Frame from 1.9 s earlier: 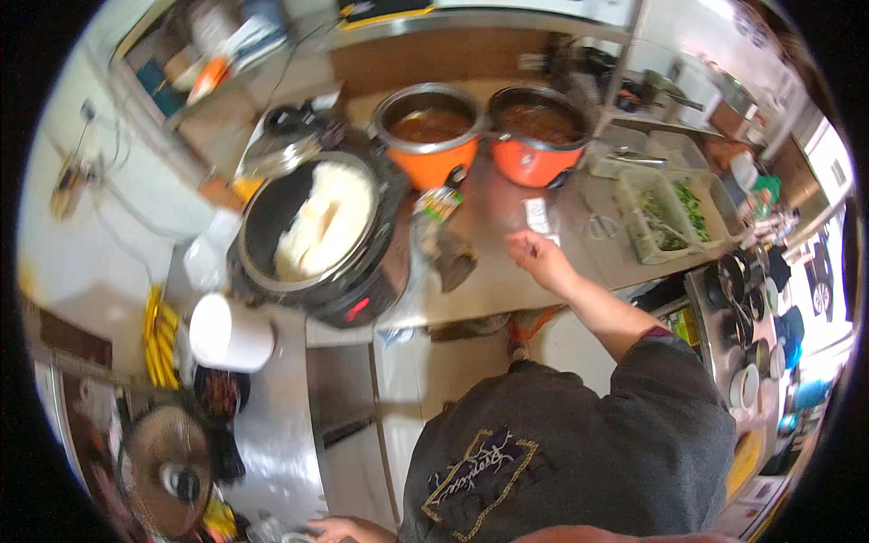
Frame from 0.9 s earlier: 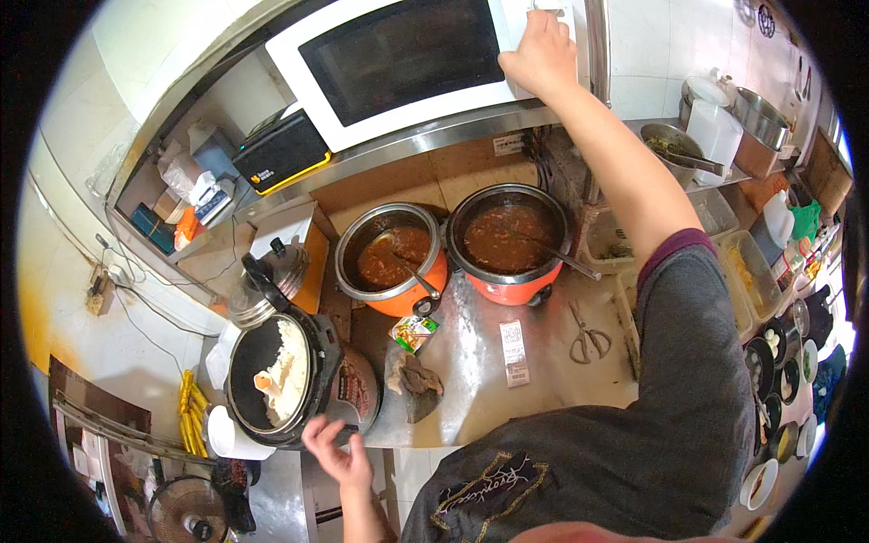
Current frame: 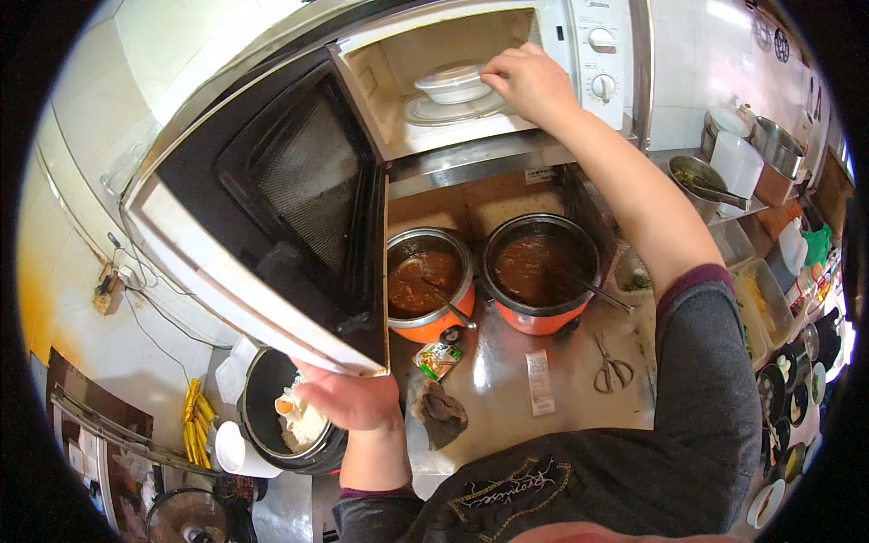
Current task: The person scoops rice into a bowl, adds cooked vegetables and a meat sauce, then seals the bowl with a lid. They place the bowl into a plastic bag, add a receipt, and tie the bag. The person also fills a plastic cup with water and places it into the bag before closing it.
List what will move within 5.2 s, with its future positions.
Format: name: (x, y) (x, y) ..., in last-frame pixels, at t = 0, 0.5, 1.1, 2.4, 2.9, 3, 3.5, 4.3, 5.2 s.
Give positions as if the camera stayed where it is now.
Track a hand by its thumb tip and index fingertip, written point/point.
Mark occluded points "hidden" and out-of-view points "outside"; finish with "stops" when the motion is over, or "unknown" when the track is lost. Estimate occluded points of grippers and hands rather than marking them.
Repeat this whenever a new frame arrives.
microwave door: (278, 210) (263, 220) (263, 220) hidden hidden hidden hidden hidden hidden
round white lidded bowl: (456, 83) (447, 85) (480, 160) outside hidden hidden hidden hidden hidden
long paper receipt: (540, 383) (540, 383) (540, 383) (540, 383) (545, 372) (504, 413) hidden outside hidden
left hand: (284, 393)/(286, 314) (388, 308)/(399, 282) (438, 162)/(479, 134) outside/(381, 520) unknown
right hand: (489, 77)/(489, 71) (470, 78)/(471, 74) (505, 163)/(491, 116) (558, 202)/(559, 169) (541, 368)/(546, 366) (504, 389)/(501, 386) outside outside outside

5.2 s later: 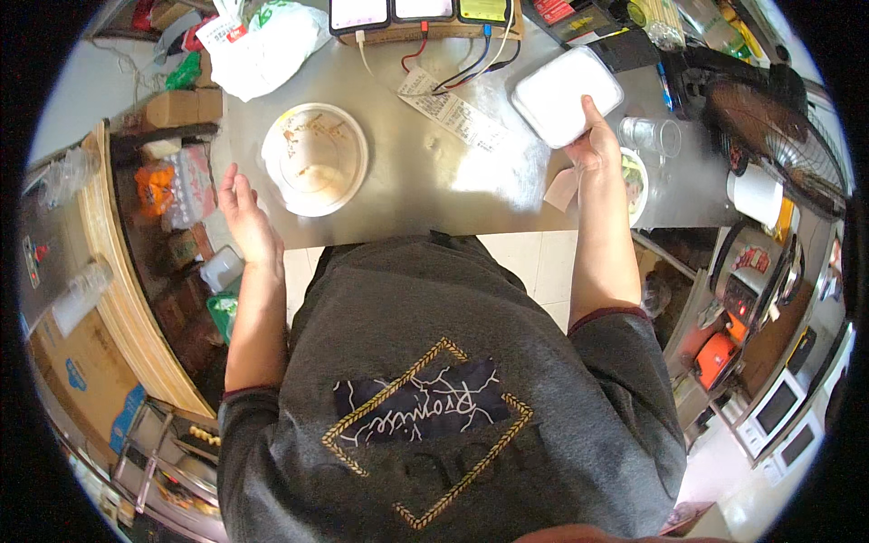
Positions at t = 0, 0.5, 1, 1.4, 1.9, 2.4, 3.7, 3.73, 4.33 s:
rectangular box of rice: (566, 96) (546, 105) (293, 183) (304, 170) (305, 124) (283, 141) stops
left hand: (236, 175)/(233, 163) (396, 197)/(394, 159) (252, 198)/(260, 181) (267, 191)/(274, 178) (238, 147)/(234, 144) (191, 134)/(158, 103) (322, 232)/(322, 213) (313, 234)/(316, 217) (338, 264)/(318, 218)
right hand: (584, 95)/(576, 95) (573, 131)/(559, 112) (343, 161)/(350, 131) (348, 133)/(361, 87) unknown

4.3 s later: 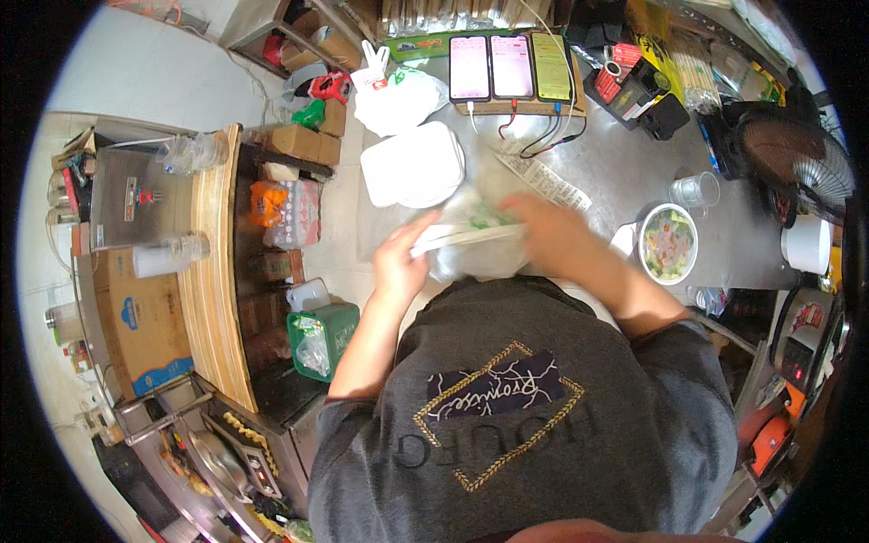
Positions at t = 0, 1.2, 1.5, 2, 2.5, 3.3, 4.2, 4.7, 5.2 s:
round white lidded bowl: (430, 179) (430, 179) (429, 188) (475, 206) (475, 194) hidden hidden hidden hidden
rectangular box of rice: (411, 164) (411, 164) (409, 165) (461, 233) (466, 208) stops
white plastic bag with green print: (471, 238) (470, 236) (466, 234) (466, 234) (454, 215) (459, 198) stops
wrapped cutlery packet: hidden hidden hidden hidden hidden (492, 9) (483, 211) stops
left hand: (433, 267)/(426, 227) (460, 258)/(455, 238) (376, 188)/(374, 186) (425, 231)/(424, 220) (411, 222)/(407, 219) (435, 214)/(435, 208) (470, 225)/(471, 215) (471, 230)/(471, 220) (471, 221)/(466, 216)
right hand: (526, 244)/(512, 227) (490, 257)/(476, 217) (451, 163)/(469, 152) (505, 229)/(512, 212) (500, 85)/(501, 85) (500, 10)/(498, 12) (540, 64)/(532, 59) (541, 102)/(540, 103) (535, 205)/(533, 192)

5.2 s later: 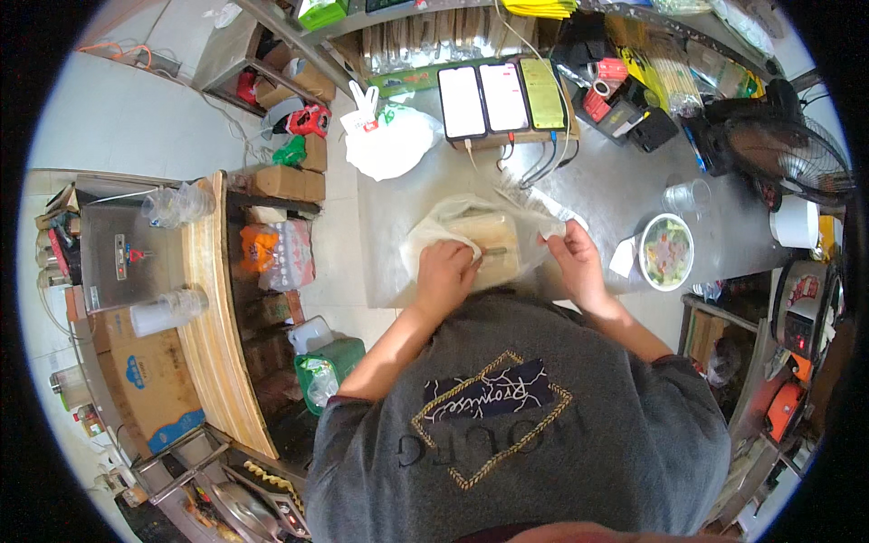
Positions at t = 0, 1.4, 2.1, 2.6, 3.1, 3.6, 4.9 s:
long paper receipt: (554, 210) (554, 210) (534, 202) (519, 196) (526, 239) (491, 243) (568, 302)
white plastic bag with green print: (472, 242) (469, 260) (472, 262) (479, 262) (479, 262) (479, 262) (469, 263)
left hand: (480, 261)/(474, 255) (444, 275)/(445, 275) (415, 270)/(393, 231) (422, 275)/(405, 251) (523, 215)/(532, 212) (483, 211)/(488, 196) (465, 280)/(449, 257)
right hand: (541, 238)/(537, 226) (479, 226)/(477, 223) (497, 210)/(474, 187) (530, 233)/(521, 211) (570, 288)/(549, 272) (632, 101)/(641, 85) (564, 300)/(565, 288)

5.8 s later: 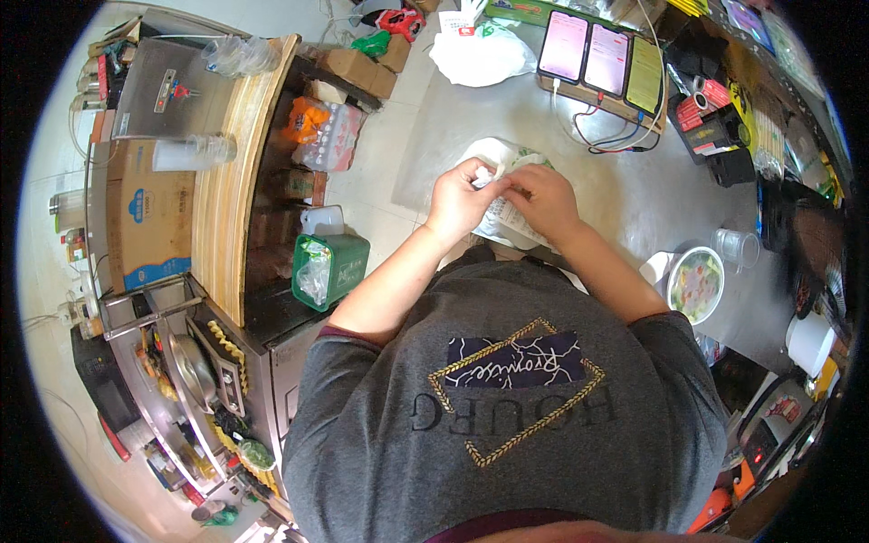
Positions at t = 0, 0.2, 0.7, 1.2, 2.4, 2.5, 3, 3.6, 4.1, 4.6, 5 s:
long paper receipt: (509, 217) (510, 205) (520, 205) outside hidden hidden hidden hidden hidden hidden hidden
white plastic bag with green print: (502, 183) (490, 189) (497, 180) (359, 3) hidden hidden hidden hidden hidden hidden hidden
clear plastic cup with meatballs and greens: hidden hidden hidden (215, 145) (232, 157) (228, 156) (229, 106) (217, 101) stops
clear plastic cup lid: hidden hidden hidden hidden hidden hidden hidden hidden (165, 170) (187, 147) (232, 135)
left hand: (504, 184)/(497, 178) (511, 184)/(504, 178) (352, 181)/(354, 180) (256, 199)/(257, 199) (235, 172)/(236, 181) (234, 172)/(233, 176) (237, 115)/(237, 119) (202, 141)/(208, 142) (166, 171)/(163, 180) (187, 161)/(183, 163) (227, 149)/(228, 152)
right hand: (505, 192)/(511, 183) (509, 187)/(522, 185) (541, 172)/(540, 166) outside outside outside (203, 70)/(195, 70) (215, 91)/(205, 92) (215, 94)/(205, 92) (209, 89)/(199, 93) (208, 89)/(199, 93)

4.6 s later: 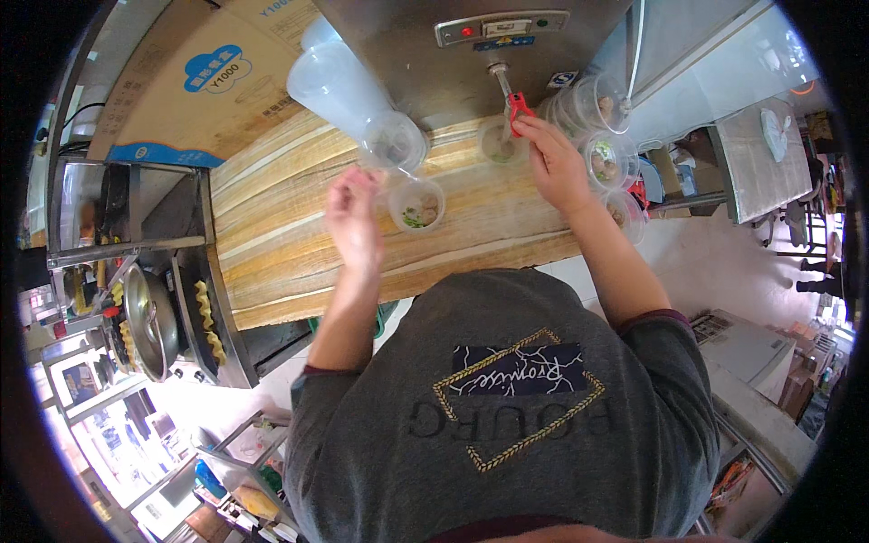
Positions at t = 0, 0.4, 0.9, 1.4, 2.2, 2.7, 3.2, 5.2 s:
clear plastic cup with meatballs and greens: (501, 141) (501, 141) (501, 141) (501, 141) (501, 141) (501, 141) (506, 140) (534, 393)
clear plastic cup lid: (390, 152) (455, 218) (457, 217) (450, 219) (468, 207) (494, 150) (496, 149) (521, 334)
left hand: (368, 184)/(355, 166) (431, 235)/(422, 216) (432, 231)/(430, 217) (424, 234)/(419, 223) (444, 216)/(439, 205) (473, 143)/(468, 135) (478, 144)/(473, 137) (499, 342)/(544, 315)
right hand: (534, 146)/(520, 126) (533, 145)/(520, 126) (532, 148)/(519, 126) (530, 145)/(520, 127) (514, 177)/(517, 174) (519, 162)/(519, 164) (497, 168)/(526, 136) (509, 440)/(503, 440)

